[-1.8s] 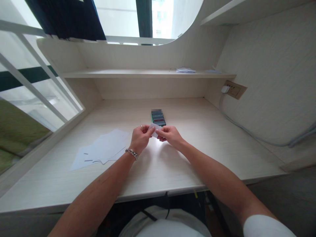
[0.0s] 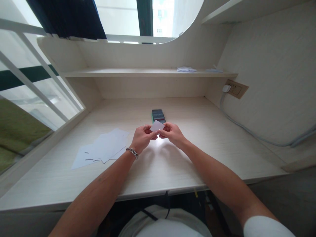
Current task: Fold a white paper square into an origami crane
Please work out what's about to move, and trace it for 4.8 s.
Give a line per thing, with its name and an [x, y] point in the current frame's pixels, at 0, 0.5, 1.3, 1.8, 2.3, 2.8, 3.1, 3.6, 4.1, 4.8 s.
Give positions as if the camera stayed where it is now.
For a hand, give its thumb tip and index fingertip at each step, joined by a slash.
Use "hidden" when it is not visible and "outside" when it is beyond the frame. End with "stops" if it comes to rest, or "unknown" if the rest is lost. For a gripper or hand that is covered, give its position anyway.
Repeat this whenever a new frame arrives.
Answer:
small folded white paper: [157, 126] [159, 128] [158, 131] [156, 126] [159, 125] [159, 132] [158, 133] [158, 132] [160, 129] [158, 134]
left hand: [162, 132]/[157, 130] [158, 127]/[155, 127] [159, 132]/[154, 132] [156, 129]/[151, 127] [158, 129]/[156, 127] [157, 130]/[155, 129] [158, 130]/[156, 129] [157, 128]/[156, 128] [159, 130]/[158, 128] [159, 131]/[157, 128]

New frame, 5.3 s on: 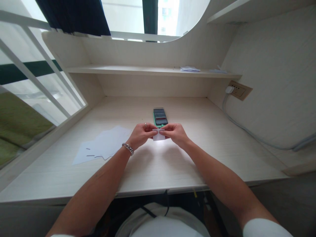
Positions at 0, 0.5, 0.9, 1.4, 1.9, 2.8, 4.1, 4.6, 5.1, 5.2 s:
left hand: [160, 132]/[158, 130] [159, 133]/[158, 130] [158, 132]/[157, 130] [158, 132]/[157, 130] [157, 132]/[156, 131] [157, 129]/[158, 127] [157, 126]/[156, 123] [158, 129]/[156, 124] stops

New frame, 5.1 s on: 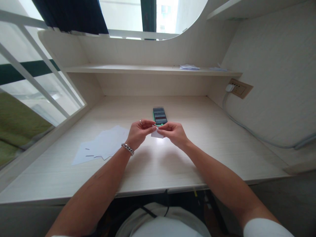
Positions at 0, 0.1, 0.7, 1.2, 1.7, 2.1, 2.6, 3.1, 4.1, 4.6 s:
left hand: [157, 129]/[155, 124] [157, 129]/[155, 124] [157, 129]/[155, 124] [159, 129]/[156, 125] [159, 130]/[157, 126] [159, 130]/[156, 125] [158, 129]/[156, 124] [160, 129]/[157, 132] stops

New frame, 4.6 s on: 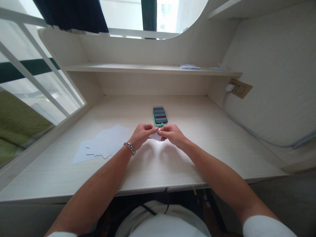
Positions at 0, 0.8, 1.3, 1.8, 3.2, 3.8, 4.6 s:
small folded white paper: [156, 134] [154, 134] [154, 133] [154, 131] [154, 134] [158, 132] [163, 127]
right hand: [156, 133]/[159, 135] [155, 132]/[159, 134] [157, 129]/[159, 133] [157, 128]/[158, 132] [160, 133]/[162, 135] [159, 128]/[161, 131] [165, 123]/[166, 125]

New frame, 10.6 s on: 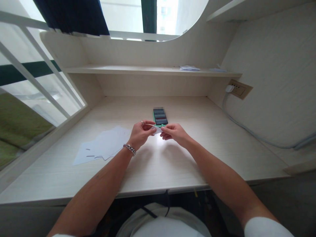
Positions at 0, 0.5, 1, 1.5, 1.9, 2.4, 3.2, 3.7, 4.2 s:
left hand: [159, 129]/[155, 125] [158, 129]/[154, 125] [158, 130]/[155, 126] [159, 131]/[156, 126] [161, 132]/[157, 127] [162, 130]/[158, 133] stops

